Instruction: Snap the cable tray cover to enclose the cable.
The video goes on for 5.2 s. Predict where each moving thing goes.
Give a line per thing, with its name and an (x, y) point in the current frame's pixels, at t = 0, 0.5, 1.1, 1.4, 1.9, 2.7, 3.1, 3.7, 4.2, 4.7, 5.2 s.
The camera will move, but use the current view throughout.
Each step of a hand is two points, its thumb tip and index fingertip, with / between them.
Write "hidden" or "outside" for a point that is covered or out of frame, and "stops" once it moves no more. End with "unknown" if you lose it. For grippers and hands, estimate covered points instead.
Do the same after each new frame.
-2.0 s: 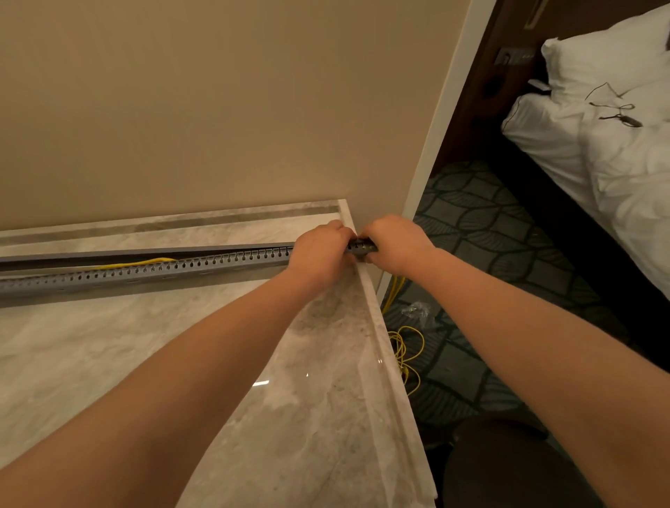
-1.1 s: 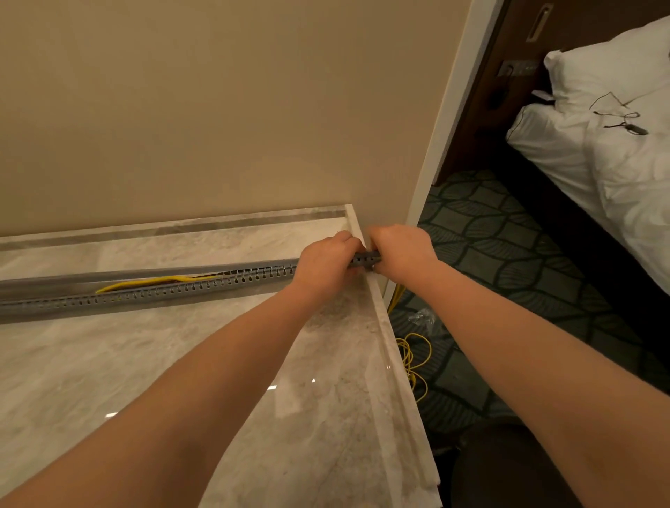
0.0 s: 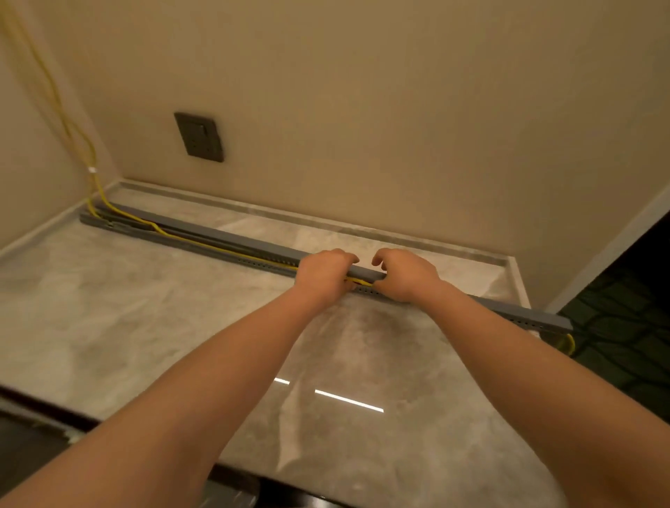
gray slotted cable tray: (304, 275) (268, 266) (271, 258) (274, 263) (220, 252) (204, 251) (204, 253) (208, 251) (219, 257) (228, 260) (214, 256)
long gray tray cover: (304, 258) (270, 252) (270, 248) (273, 246) (224, 235) (208, 234) (209, 234) (211, 238) (221, 242) (228, 246) (217, 245)
yellow cable: (246, 257) (142, 234) (101, 211) (135, 218) (120, 212) (98, 214) (59, 184) (53, 165) (61, 173) stops
left hand: (354, 279)/(357, 252) (216, 254)/(226, 240) (135, 235)/(147, 221) (121, 222)/(134, 211) (114, 211)/(129, 206) (94, 208)/(101, 206) (83, 217)/(95, 215) (87, 218)/(82, 188) (87, 217)/(97, 205) (87, 221)/(96, 211) (90, 220)/(93, 210)
right hand: (374, 277)/(372, 259) (243, 259)/(249, 245) (162, 231)/(168, 219) (151, 226)/(156, 213) (136, 212)/(140, 214) (142, 215)/(145, 212) (128, 215)/(139, 211) (116, 213)/(129, 223) (118, 217)/(131, 224) (120, 221)/(136, 227) (107, 223)/(121, 223)

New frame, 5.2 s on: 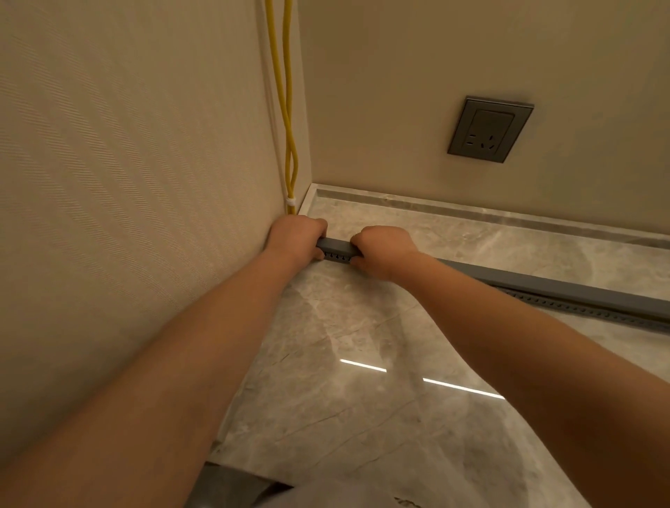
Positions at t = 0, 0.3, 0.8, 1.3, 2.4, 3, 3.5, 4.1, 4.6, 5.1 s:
gray slotted cable tray: (571, 307) (569, 302) (562, 298) (577, 296) (552, 281) (605, 316) (642, 324) (604, 315) (637, 311) (606, 266)
long gray tray cover: (571, 291) (568, 285) (561, 282) (572, 279) (552, 270) (601, 300) (647, 309) (607, 301) (640, 296) (608, 254)
yellow cable: (291, 191) (291, 191) (291, 191) (291, 191) (296, 185) (297, 189) (303, 188) (369, 219) (440, 244) (430, 196)
left hand: (322, 249)/(318, 234) (324, 238)/(322, 227) (321, 236)/(322, 232) (333, 244)/(331, 226) (330, 237)/(325, 235) (350, 256)/(347, 246) (430, 282)/(435, 268) (591, 304)/(582, 290) (629, 300)/(615, 287) (600, 256)/(587, 243)
right hand: (352, 253)/(359, 249) (357, 244)/(362, 246) (345, 242)/(356, 242) (344, 240)/(352, 247) (350, 241)/(357, 242) (384, 261)/(378, 255) (488, 286)/(478, 273) outside/(647, 310) outside outside

